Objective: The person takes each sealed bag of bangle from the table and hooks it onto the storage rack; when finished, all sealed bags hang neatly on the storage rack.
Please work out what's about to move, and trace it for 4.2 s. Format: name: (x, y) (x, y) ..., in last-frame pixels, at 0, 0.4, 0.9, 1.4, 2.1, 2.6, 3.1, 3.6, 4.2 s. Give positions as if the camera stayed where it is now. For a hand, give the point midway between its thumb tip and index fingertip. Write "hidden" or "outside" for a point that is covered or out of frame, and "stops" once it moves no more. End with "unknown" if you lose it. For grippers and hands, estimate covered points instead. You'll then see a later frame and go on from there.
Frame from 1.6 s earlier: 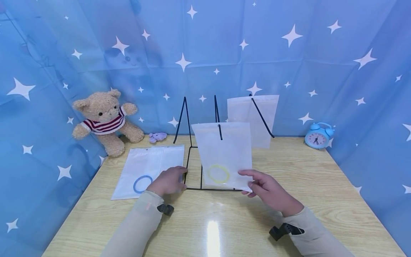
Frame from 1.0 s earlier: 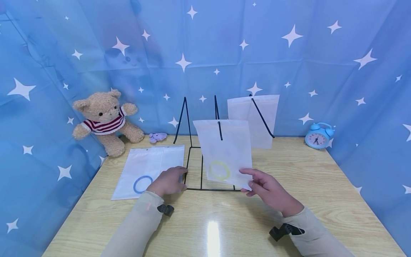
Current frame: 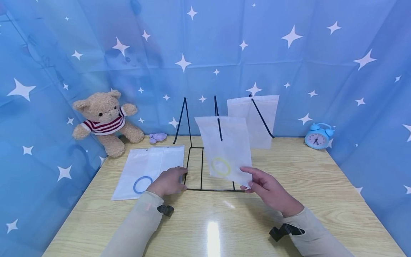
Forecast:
sealed bag with yellow bangle: (225, 149) (226, 147) (226, 146) (226, 146) (225, 141) (224, 137) (223, 133) (222, 130) (222, 128)
right hand: (250, 175) (250, 174) (252, 173) (253, 170) (251, 163) (249, 159) (248, 155) (246, 152) (245, 152)

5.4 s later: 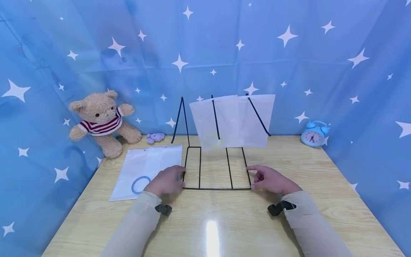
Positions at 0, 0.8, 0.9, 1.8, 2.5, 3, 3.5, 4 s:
sealed bag with blue bangle: (136, 173) (136, 173) (136, 173) (138, 172) (139, 171) (143, 166) (152, 162) (159, 160)
left hand: (190, 176) (140, 158) (135, 160) (133, 170) (131, 165) (134, 163) (142, 156) (148, 154)

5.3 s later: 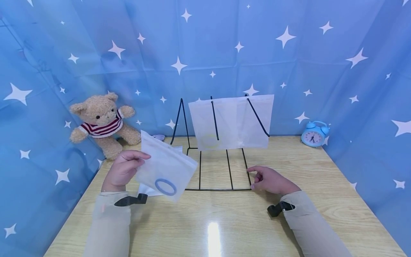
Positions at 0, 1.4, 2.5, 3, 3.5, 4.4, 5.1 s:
sealed bag with blue bangle: (164, 166) (168, 164) (175, 155) (177, 158) (177, 158) (178, 157) (177, 148)
left hand: (149, 160) (154, 157) (161, 155) (166, 162) (170, 169) (169, 169) (170, 165)

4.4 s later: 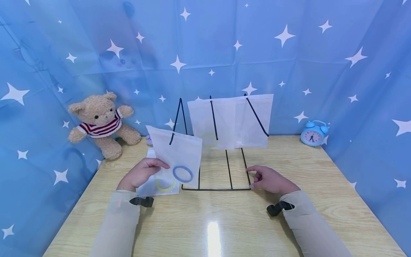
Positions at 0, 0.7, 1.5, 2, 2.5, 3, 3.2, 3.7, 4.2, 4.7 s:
sealed bag with blue bangle: (177, 156) (176, 148) (177, 141) (177, 136) (176, 132) (175, 131) (180, 128) stops
left hand: (168, 169) (169, 164) (170, 159) (169, 157) (168, 156) (167, 156) (166, 155) (164, 155) (156, 159) (150, 160)

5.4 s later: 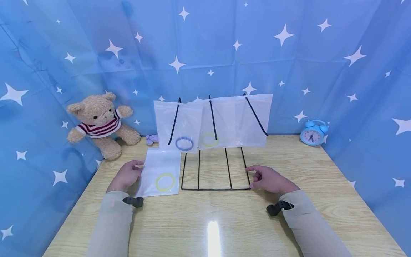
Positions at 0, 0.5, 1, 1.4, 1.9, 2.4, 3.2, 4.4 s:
left hand: (146, 169) (148, 167) (148, 168) (148, 167) (151, 169) (154, 173) (152, 173) (151, 168)

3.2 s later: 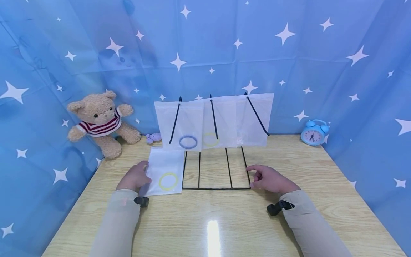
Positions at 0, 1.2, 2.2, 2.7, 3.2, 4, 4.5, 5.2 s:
sealed bag with yellow bangle: (164, 171) (162, 167) (151, 145) (143, 140) (134, 138) (128, 140) (139, 142) (164, 146)
left hand: (153, 172) (152, 167) (139, 152) (132, 151) (124, 153) (123, 154) (131, 152) (149, 152)

